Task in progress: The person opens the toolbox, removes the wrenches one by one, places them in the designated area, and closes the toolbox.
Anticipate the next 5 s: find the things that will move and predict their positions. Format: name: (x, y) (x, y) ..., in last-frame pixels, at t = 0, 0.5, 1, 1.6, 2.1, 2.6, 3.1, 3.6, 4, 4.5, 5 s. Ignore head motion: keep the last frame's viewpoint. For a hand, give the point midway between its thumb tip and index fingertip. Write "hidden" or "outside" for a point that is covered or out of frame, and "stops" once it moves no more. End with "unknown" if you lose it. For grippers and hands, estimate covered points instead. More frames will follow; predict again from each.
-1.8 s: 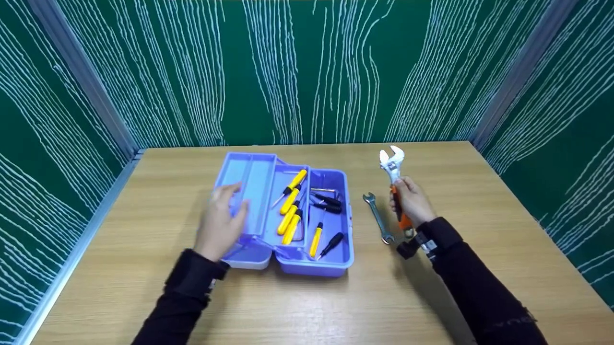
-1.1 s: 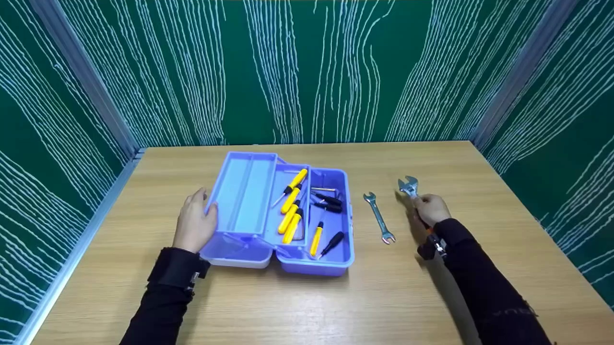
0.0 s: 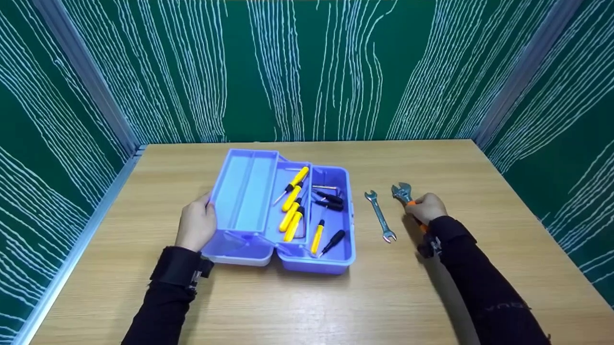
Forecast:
left hand: (225, 193) (225, 194) (224, 194) (225, 194) (225, 196) (224, 195) (215, 202) (228, 226) (226, 222) (225, 219) (226, 196)
right hand: (423, 211) (422, 217) (421, 217) (390, 191) (358, 203) stops

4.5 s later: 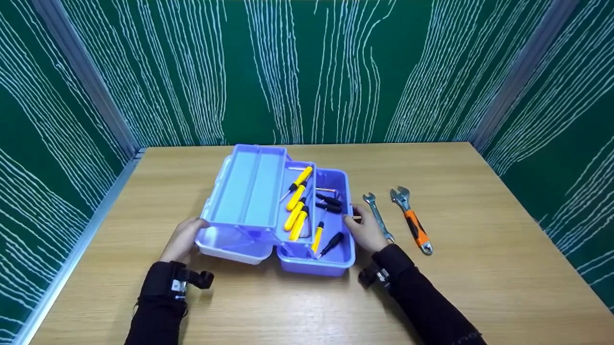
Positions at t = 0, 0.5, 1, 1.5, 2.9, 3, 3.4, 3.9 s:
purple toolbox with white lid: (281, 213) (284, 210) (292, 208) (308, 206) (315, 213) stops
left hand: (224, 221) (224, 199) (248, 184) (299, 189) (363, 227) stops

